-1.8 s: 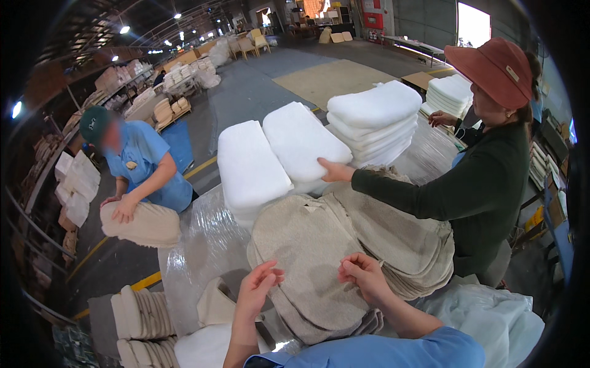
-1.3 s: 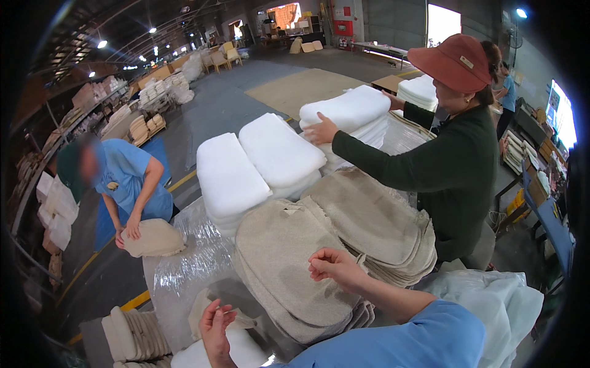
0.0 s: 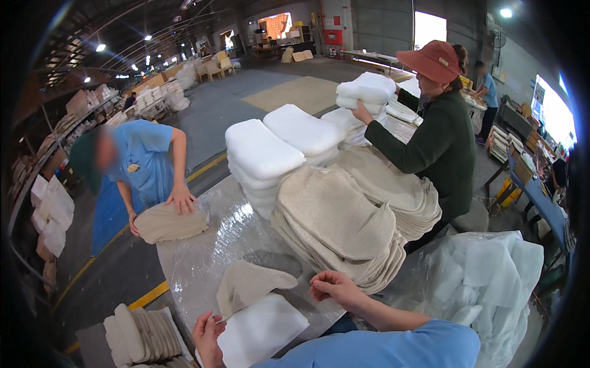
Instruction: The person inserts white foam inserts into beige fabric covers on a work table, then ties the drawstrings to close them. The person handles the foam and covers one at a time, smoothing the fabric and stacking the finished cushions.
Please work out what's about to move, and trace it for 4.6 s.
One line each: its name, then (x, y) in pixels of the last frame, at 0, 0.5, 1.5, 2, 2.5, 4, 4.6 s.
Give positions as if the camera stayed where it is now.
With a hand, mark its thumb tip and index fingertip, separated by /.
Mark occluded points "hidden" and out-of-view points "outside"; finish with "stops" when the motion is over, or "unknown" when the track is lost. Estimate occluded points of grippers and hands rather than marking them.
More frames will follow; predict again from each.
white foam insert: (254, 334) (254, 334) (256, 339) (256, 338) (260, 336) (244, 351) (250, 360)
beige fabric cover: (251, 283) (251, 283) (245, 284) (254, 252) (257, 259) stops
left hand: (211, 319)/(211, 311) (227, 292)/(227, 284) (196, 352)/(190, 350) (190, 349)/(195, 350) (193, 342)/(206, 346) (168, 348)/(177, 351) (170, 353)/(179, 356)
right hand: (315, 282)/(311, 284) (322, 258)/(318, 260) (276, 280)/(275, 262) (280, 258)/(289, 245) (278, 291)/(289, 294) (308, 224)/(308, 222) (281, 133)/(307, 139)

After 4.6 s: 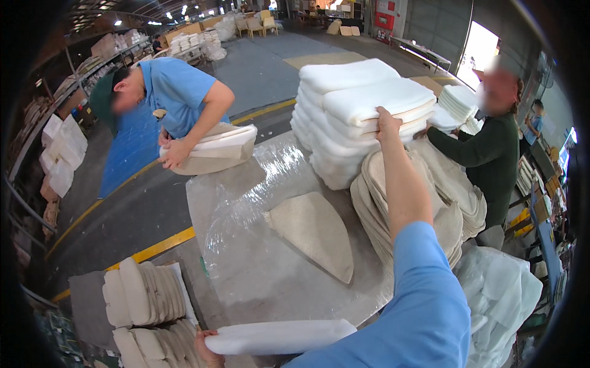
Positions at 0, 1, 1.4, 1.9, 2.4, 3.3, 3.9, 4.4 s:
white foam insert: (281, 338) (281, 329) (282, 330) (284, 328) (282, 340) (288, 349) (288, 348) (282, 352)
left hand: (195, 330)/(207, 334) (199, 319)/(208, 323) (201, 321)/(208, 324) (199, 320)/(207, 323) (203, 334)/(211, 334) outside/(254, 343) (247, 340)/(246, 331) (265, 352)/(265, 337)
right hand: (379, 101)/(395, 114) (382, 304)/(374, 303) (391, 292)/(382, 292) (366, 304)/(349, 303) (371, 312)/(349, 314) (314, 332)/(316, 321) (323, 329)/(337, 317) (309, 354)/(314, 335)

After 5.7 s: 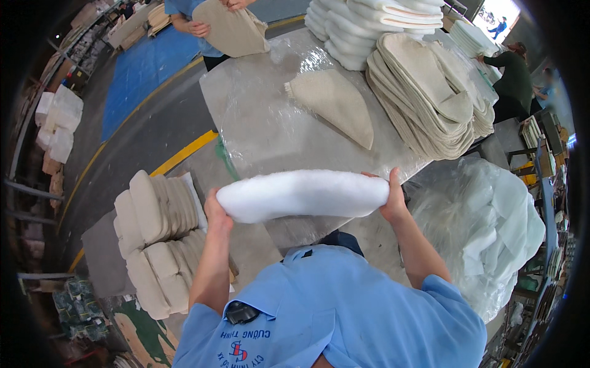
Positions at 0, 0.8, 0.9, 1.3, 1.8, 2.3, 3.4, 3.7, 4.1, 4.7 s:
white foam insert: (302, 194) (306, 187) (306, 187) (309, 189) (305, 189) (308, 193) (303, 228) (300, 227) (308, 226) (301, 224)
beige fabric cover: (334, 103) (334, 103) (334, 103) (334, 103) (334, 103) (334, 103) (334, 103) (334, 103) (343, 98) (292, 115)
left hand: (218, 186)/(227, 183) (279, 178)/(268, 158) (294, 184)/(288, 161) (296, 196)/(295, 171) (273, 196)/(266, 172) (226, 176)/(229, 180) (259, 217)/(258, 218) (260, 224)/(260, 220) (264, 226)/(264, 218) (292, 110)/(260, 75)
right hand: (396, 165)/(364, 173) (323, 169)/(333, 149) (300, 178)/(305, 156) (300, 185)/(303, 163) (325, 184)/(330, 160) (374, 155)/(376, 158) (376, 206)/(367, 204) (318, 233)/(317, 215) (374, 129)/(382, 128) (295, 58)/(303, 74)

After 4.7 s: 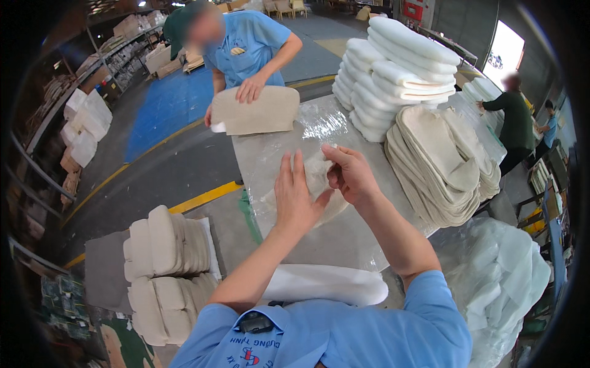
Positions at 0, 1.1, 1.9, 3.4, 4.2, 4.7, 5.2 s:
beige fabric cover: (318, 189) (318, 190) (313, 213) (353, 211) (332, 275) (326, 281) (320, 282)
left hand: (321, 188)/(297, 154) (283, 172)/(290, 163) (278, 211)/(283, 199) (299, 210)/(302, 202) (278, 287)/(274, 281) (269, 291)/(262, 286) (270, 304)/(280, 290)
right hand: (328, 143)/(333, 157) (339, 131)/(338, 131) (303, 171)/(298, 160) (386, 209)/(387, 197) (294, 225)/(288, 220) (278, 300)/(284, 297) (262, 301)/(263, 293)

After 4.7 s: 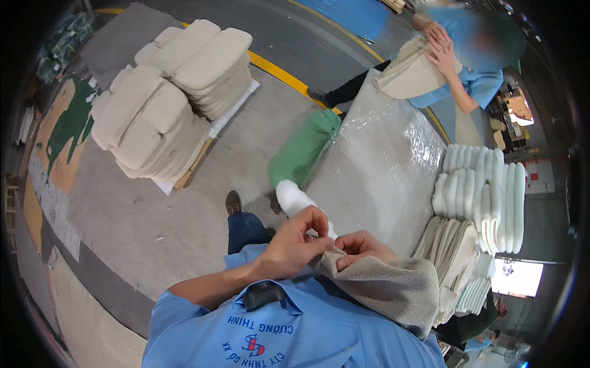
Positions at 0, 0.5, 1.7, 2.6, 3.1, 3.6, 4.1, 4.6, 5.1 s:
beige fabric cover: (387, 285) (389, 284) (360, 258) (341, 234) (336, 222) (333, 221) (327, 220) (328, 229) (349, 233)
left hand: (330, 241)/(327, 229) (320, 255)/(334, 248) (311, 232)/(323, 229) (286, 194)/(290, 203) (282, 187)/(288, 195) (281, 185)/(286, 194) (280, 195)/(280, 183) (281, 214)/(295, 192) (280, 200)/(290, 186)
right hand: (339, 262)/(336, 261) (336, 255)/(337, 245) (320, 209)/(315, 213) (297, 187)/(299, 189) (302, 183)/(301, 172) (298, 183)/(294, 180) (304, 166)/(288, 169) (398, 328)/(393, 277) (394, 305)/(398, 302)

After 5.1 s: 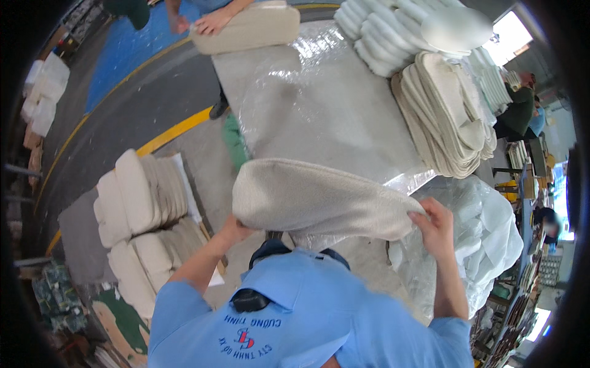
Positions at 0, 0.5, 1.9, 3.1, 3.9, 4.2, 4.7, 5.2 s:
beige fabric cover: (323, 201) (313, 239) (356, 263) (340, 260) (333, 250) (330, 250) (337, 250) (335, 242)
left hand: (264, 226)/(259, 208) (252, 222)/(253, 213) (359, 228)/(378, 222) (365, 267)/(361, 269) (357, 259)/(359, 248) (356, 262)/(346, 256) (370, 261)/(371, 259) (368, 259)/(362, 254)
right hand: (413, 223)/(415, 216) (393, 281)/(393, 274) (396, 270)/(400, 252) (359, 269)/(360, 245) (348, 265)/(353, 274) (350, 267)/(356, 278) (345, 265)/(355, 256) (348, 266)/(349, 260)

